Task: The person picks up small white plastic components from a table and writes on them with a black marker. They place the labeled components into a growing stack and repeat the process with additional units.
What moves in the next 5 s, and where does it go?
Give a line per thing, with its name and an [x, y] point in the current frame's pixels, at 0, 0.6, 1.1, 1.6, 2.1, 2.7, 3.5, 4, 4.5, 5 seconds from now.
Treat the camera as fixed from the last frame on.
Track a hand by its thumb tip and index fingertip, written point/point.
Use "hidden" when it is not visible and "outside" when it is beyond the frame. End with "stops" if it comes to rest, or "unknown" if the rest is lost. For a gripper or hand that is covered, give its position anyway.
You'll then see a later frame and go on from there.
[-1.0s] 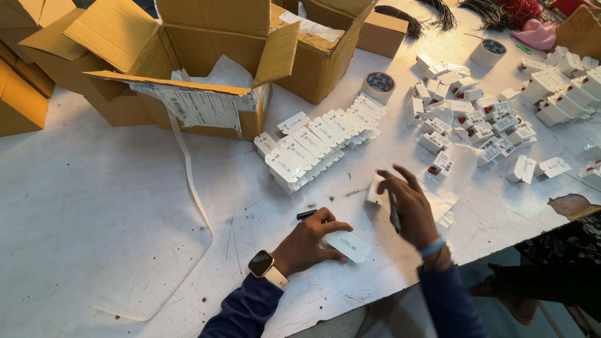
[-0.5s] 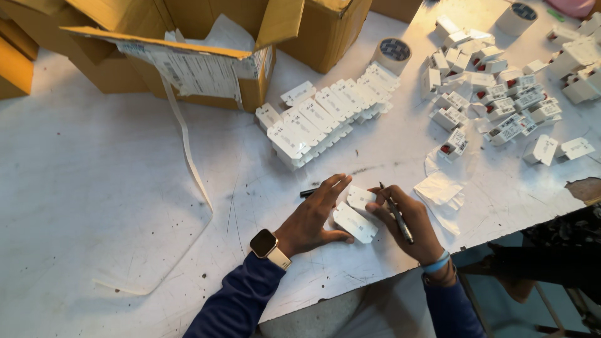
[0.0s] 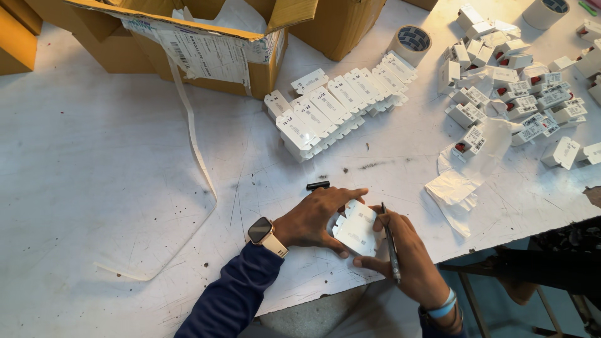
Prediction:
black marker: [391, 246] [412, 264] [390, 257] [390, 257] [390, 257] [388, 255] [391, 253] [391, 252] [400, 234] [400, 233]
small white plastic component: [354, 238] [351, 250] stops
small white plastic component: [362, 218] [363, 231] [357, 229] [357, 230] [357, 229] [357, 229] [357, 228] [357, 228] [358, 235] [358, 234]
left hand: [345, 260]/[365, 190] [336, 267]/[364, 214] stops
right hand: [355, 262]/[376, 228] [379, 246]/[389, 235] [360, 247]/[362, 250] [360, 246]/[360, 249] [360, 245]/[359, 249] [359, 242]/[358, 245] [363, 238]/[362, 244] [362, 238]/[361, 242] [373, 224]/[371, 231] [372, 224]/[370, 230]

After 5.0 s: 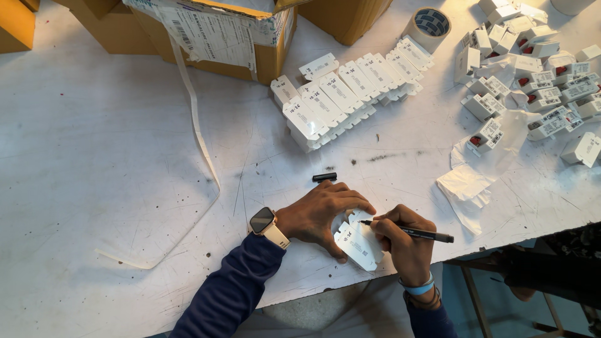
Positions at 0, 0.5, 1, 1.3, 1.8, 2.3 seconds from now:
black marker: [408, 231] [407, 229] [411, 229] [411, 228] [412, 229] [398, 250]
left hand: [340, 267]/[372, 215] [340, 266]/[371, 215] [340, 266]/[371, 214] [338, 264]/[371, 215] [337, 264]/[370, 217] [345, 258]/[374, 197]
right hand: [380, 221]/[378, 227] [380, 220]/[378, 226] [382, 216]/[380, 224] [383, 214]/[382, 224] [383, 213]/[381, 224] [360, 251]/[380, 227]

